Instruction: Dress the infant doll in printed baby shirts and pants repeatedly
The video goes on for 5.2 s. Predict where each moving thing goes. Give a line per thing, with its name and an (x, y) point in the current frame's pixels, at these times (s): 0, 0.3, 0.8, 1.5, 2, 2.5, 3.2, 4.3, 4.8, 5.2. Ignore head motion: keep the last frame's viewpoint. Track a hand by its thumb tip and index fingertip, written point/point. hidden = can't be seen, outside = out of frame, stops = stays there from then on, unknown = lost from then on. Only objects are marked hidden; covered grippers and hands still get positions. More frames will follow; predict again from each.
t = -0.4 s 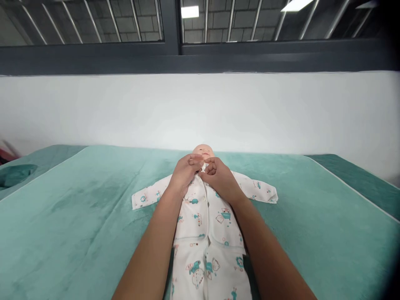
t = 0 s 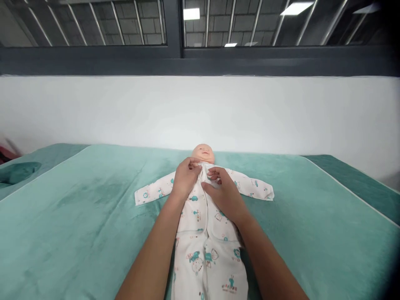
left hand: (202, 166)/(201, 162) (202, 174)/(202, 178) (204, 175)/(202, 179) (208, 178)/(205, 181) (208, 179)/(205, 181) (205, 176)/(206, 178) (204, 175)/(203, 172) (208, 200)/(203, 202) (210, 197)/(206, 200) (210, 197)/(206, 197)
right hand: (205, 183)/(208, 172) (207, 184)/(212, 189) (212, 181)/(215, 188) (212, 179)/(210, 185) (211, 179)/(209, 184) (209, 184)/(209, 181) (205, 190)/(210, 183) (215, 198)/(223, 209) (210, 193)/(212, 206) (209, 192)/(211, 206)

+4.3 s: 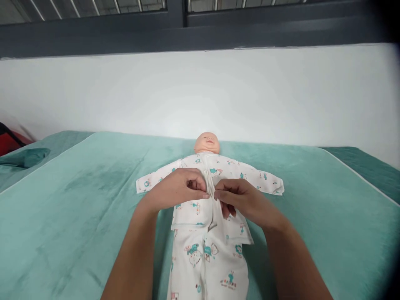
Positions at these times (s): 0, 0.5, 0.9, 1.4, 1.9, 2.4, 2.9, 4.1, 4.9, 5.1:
white printed baby shirt: (209, 192) (207, 192) (207, 193) (208, 193) (208, 193) (208, 193) (207, 191) (210, 184) stops
left hand: (209, 193)/(203, 195) (211, 191)/(206, 193) (210, 190)/(206, 190) (214, 189)/(211, 187) (212, 190)/(212, 188) (212, 188)/(212, 189) (190, 158)/(194, 155) (168, 180)/(165, 166) (136, 180)/(139, 169) (131, 183)/(135, 170)
right hand: (216, 192)/(224, 204) (211, 185)/(212, 199) (210, 185)/(212, 199) (211, 198)/(213, 197) (210, 198)/(215, 194) (211, 192)/(214, 190) (225, 170)/(222, 161) (255, 175)/(259, 170) (279, 185)/(280, 179) (249, 223)/(250, 207)

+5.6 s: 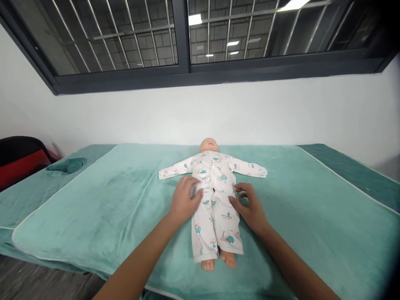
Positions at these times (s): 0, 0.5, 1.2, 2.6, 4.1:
left hand: (197, 190)/(198, 184) (205, 191)/(206, 193) (212, 162)/(211, 165) (209, 163)/(208, 163) (194, 180)/(199, 173)
right hand: (231, 198)/(234, 190) (222, 186)/(222, 191) (220, 165)/(215, 162) (215, 165)/(211, 164) (222, 187)/(217, 175)

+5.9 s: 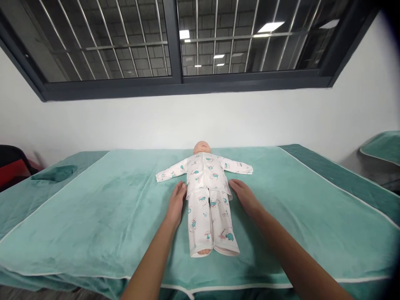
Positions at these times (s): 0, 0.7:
right hand: (230, 181)/(229, 181) (219, 168)/(213, 166)

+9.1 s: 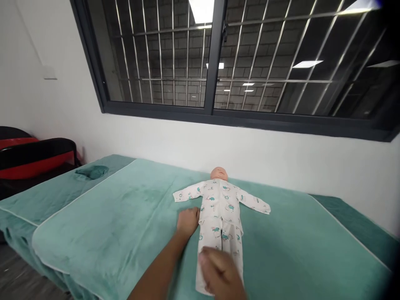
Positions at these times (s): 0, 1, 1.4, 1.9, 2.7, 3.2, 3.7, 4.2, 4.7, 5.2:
white printed baby shirt: (219, 200) (220, 203) (221, 204) (222, 205) (222, 204) (222, 202) (239, 197) (238, 192) (238, 191) (231, 189)
left hand: (200, 210)/(198, 216) (218, 180)/(224, 178) (220, 184)/(226, 181) (221, 188)/(225, 186) (223, 194)/(226, 194) (224, 198)/(224, 200) (203, 188)/(203, 189) (205, 187)/(210, 183) (198, 185)/(198, 181) (197, 185)/(198, 181)

